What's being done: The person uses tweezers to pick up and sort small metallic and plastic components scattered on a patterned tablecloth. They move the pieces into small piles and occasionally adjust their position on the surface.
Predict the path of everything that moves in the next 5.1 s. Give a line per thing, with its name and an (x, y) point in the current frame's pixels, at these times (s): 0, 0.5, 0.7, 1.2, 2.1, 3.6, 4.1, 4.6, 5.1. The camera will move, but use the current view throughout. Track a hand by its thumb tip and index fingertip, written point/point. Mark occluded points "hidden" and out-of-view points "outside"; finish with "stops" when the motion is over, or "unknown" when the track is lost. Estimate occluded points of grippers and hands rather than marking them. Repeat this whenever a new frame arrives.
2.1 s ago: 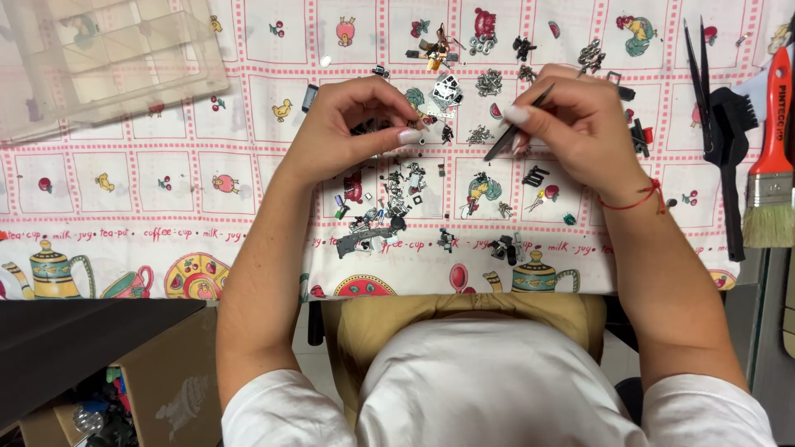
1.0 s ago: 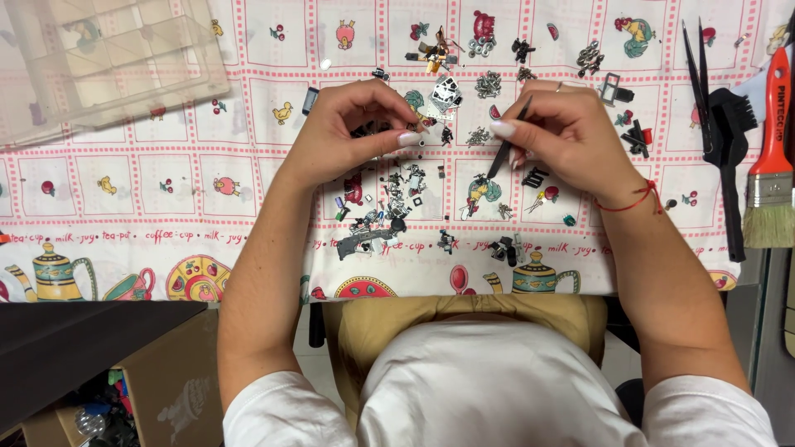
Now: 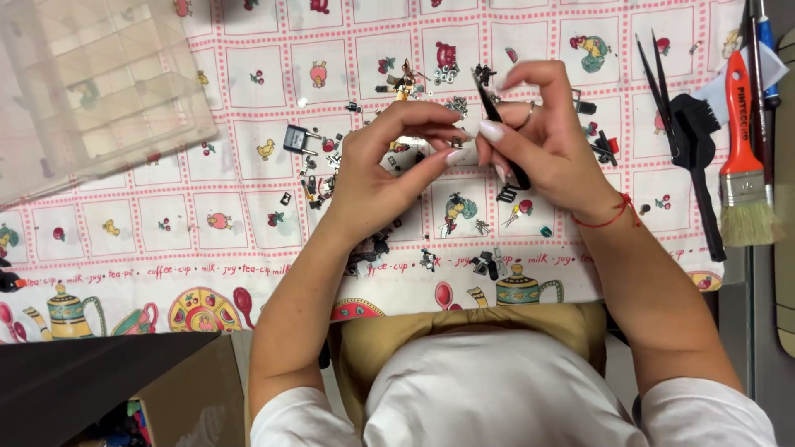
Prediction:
black tweezers: (499, 128) (531, 100) (535, 100) (545, 130) (531, 135) (521, 135) (515, 134) (510, 130) (507, 128)
tiny square metal component: (457, 144) (429, 132) (433, 136) (433, 145) (429, 157) (437, 159) stops
left hand: (449, 150)/(451, 118) (431, 141)/(419, 117) (436, 145)/(423, 124) (428, 149)/(421, 147) (421, 159)/(400, 160) (426, 166)/(426, 162) stops
right hand: (488, 129)/(505, 95) (589, 159)/(493, 60) (587, 157)/(495, 61) (511, 131)/(509, 121) (483, 157)/(489, 144) (496, 157)/(490, 142) (490, 154)/(486, 140) (487, 147)/(485, 138) (487, 149)/(483, 135)

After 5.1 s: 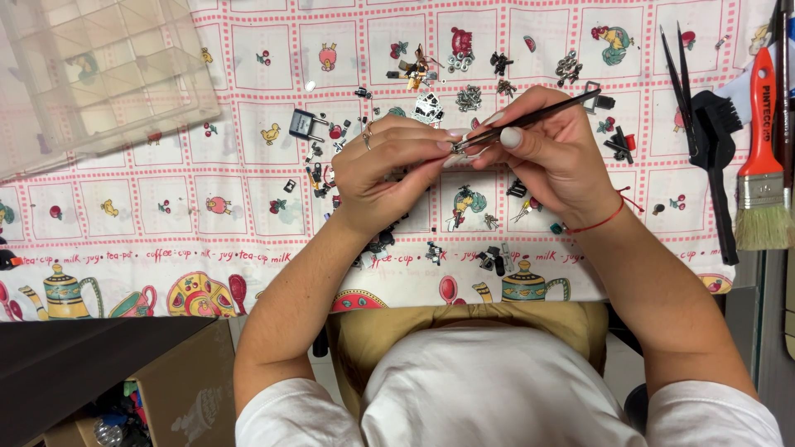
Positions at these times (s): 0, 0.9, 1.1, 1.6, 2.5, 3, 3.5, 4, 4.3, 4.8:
tiny square metal component: (456, 148) (456, 143) (456, 142) (456, 142) (456, 139) (451, 136) stops
left hand: (441, 152)/(442, 151) (447, 150)/(446, 146) (446, 150)/(447, 146) (447, 148)/(448, 143) (453, 149)/(446, 141) (446, 142)/(439, 134) (445, 141)/(437, 131) (446, 147)/(433, 124) (446, 146)/(436, 125) (446, 146)/(442, 133)

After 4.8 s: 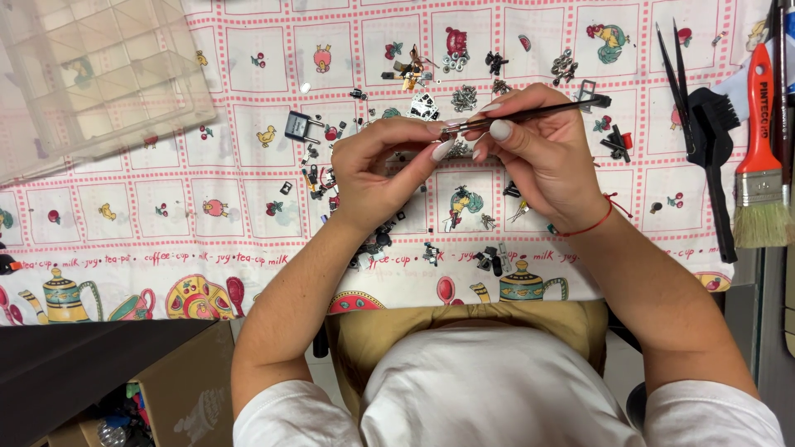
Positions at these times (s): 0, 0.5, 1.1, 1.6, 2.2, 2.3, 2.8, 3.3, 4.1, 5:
black tweezers: (524, 115) (518, 114) (533, 101) (544, 92) (540, 86) (532, 90) (512, 111) (509, 111) (517, 100) (517, 101)
tiny square metal component: (446, 133) (443, 135) (443, 134) (443, 130) (433, 117) (428, 111) (423, 102) (423, 103) (428, 108) (428, 107)
left hand: (439, 147)/(435, 135) (439, 148)/(430, 139) (443, 144)/(431, 141) (443, 140)/(431, 137) (431, 126)/(423, 122) (425, 120)/(419, 116) (419, 112)/(413, 111) (421, 111)/(414, 111) (429, 116)/(422, 105) (430, 116)/(427, 99)
right hand: (496, 130)/(498, 118) (495, 129)/(492, 115) (510, 112)/(509, 102) (521, 101)/(521, 93) (494, 91)/(497, 87) (487, 103)/(489, 97) (472, 132)/(475, 128) (470, 132)/(473, 126) (477, 115)/(481, 104) (473, 117)/(479, 106)

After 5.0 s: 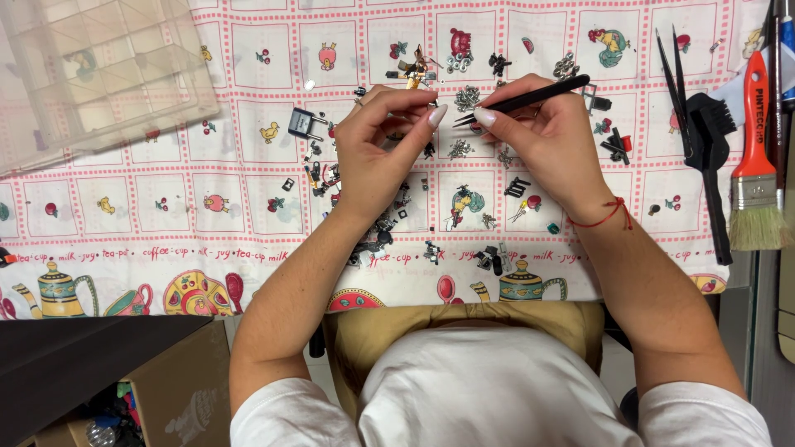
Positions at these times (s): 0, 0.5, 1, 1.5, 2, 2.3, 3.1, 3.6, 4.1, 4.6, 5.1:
black tweezers: (522, 101) (525, 98) (533, 93) (554, 113) (537, 132) (532, 135) (528, 137) (530, 135) (538, 133) (536, 133) (532, 140)
tiny square metal component: (435, 104) (435, 106) (436, 105) (445, 114) (448, 119) stops
left hand: (436, 113)/(434, 96) (436, 115)/(434, 99) (437, 116)/(434, 100) (445, 127)/(443, 106) (445, 128)/(441, 112) (445, 128)/(437, 116) stops
right hand: (479, 115)/(484, 105) (483, 111)/(487, 103) (488, 105)/(494, 96) (506, 114)/(520, 98) (489, 127)/(499, 117) (488, 130)/(495, 120) (493, 128)/(494, 124) (494, 126)/(498, 122) (496, 123)/(502, 118) (491, 128)/(501, 118) (489, 132)/(493, 125)

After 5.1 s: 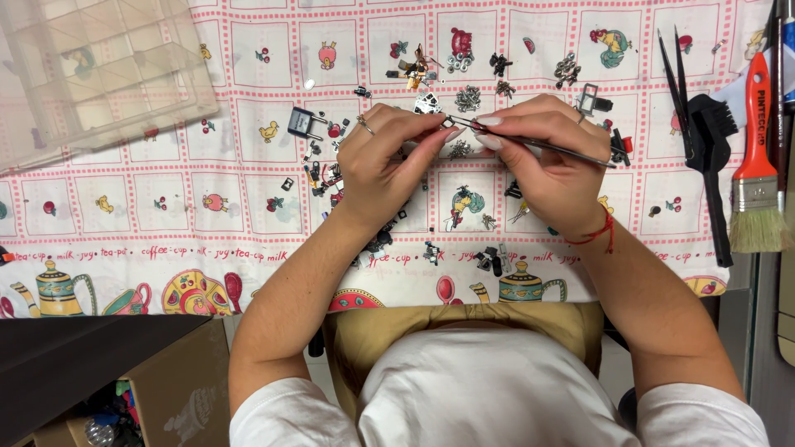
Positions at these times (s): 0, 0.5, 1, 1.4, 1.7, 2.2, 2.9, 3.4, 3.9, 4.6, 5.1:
black tweezers: (533, 142) (534, 137) (545, 130) (538, 135) (530, 146) (527, 158) (543, 144) (497, 153) (488, 167) (490, 166) (545, 114)
tiny square metal component: (447, 123) (448, 122) (451, 123) (449, 123) (448, 123) (449, 122) (450, 121) (406, 70) (415, 82) (418, 84) (446, 125)
left hand: (449, 128)/(439, 119) (450, 128)/(439, 119) (451, 129)/(443, 123) (451, 130)/(443, 121) (450, 129)/(442, 120) (449, 128)/(442, 119) (451, 127)/(443, 118) (404, 88)/(395, 78) (416, 95)/(405, 86) (418, 98)/(407, 87) (450, 134)/(435, 126)
right hand: (490, 133)/(494, 127) (495, 127)/(497, 124) (501, 123)/(507, 118) (491, 132)/(501, 122) (494, 134)/(490, 129) (489, 138)/(487, 140) (497, 129)/(501, 124) (464, 167)/(462, 167) (468, 184)/(463, 183) (474, 181)/(463, 179) (497, 114)/(500, 103)

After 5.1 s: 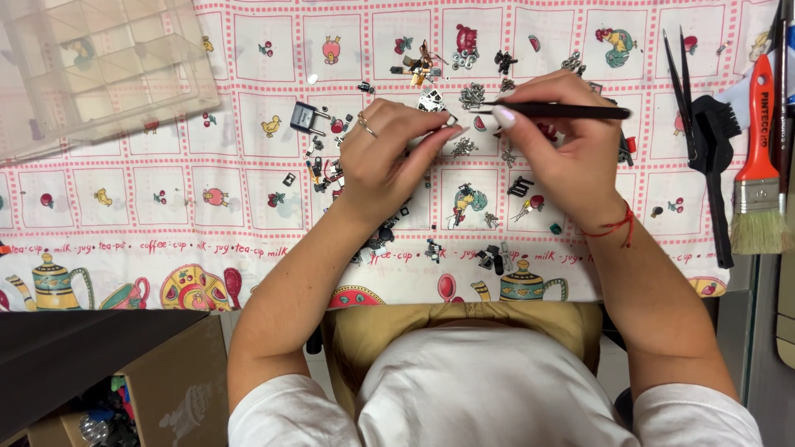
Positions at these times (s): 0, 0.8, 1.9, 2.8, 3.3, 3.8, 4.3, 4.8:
black tweezers: (551, 110) (563, 129) (539, 130) (551, 160) (627, 132) (589, 167) (574, 168) (581, 172)
tiny square metal component: (452, 120) (457, 136) (493, 193) (523, 221) (582, 194) (568, 225) stops
left hand: (456, 130)/(441, 121) (455, 145)/(447, 136) (353, 75)/(372, 73) (273, 51)/(256, 79) (283, 34)/(281, 62) (293, 30)/(293, 55) (290, 29)/(290, 55) (277, 29)/(280, 55)
right hand: (503, 110)/(506, 100) (516, 140)/(521, 126) (514, 168)/(509, 161) (537, 202)/(529, 193) (618, 163)/(599, 162) (581, 202)/(569, 206) stops

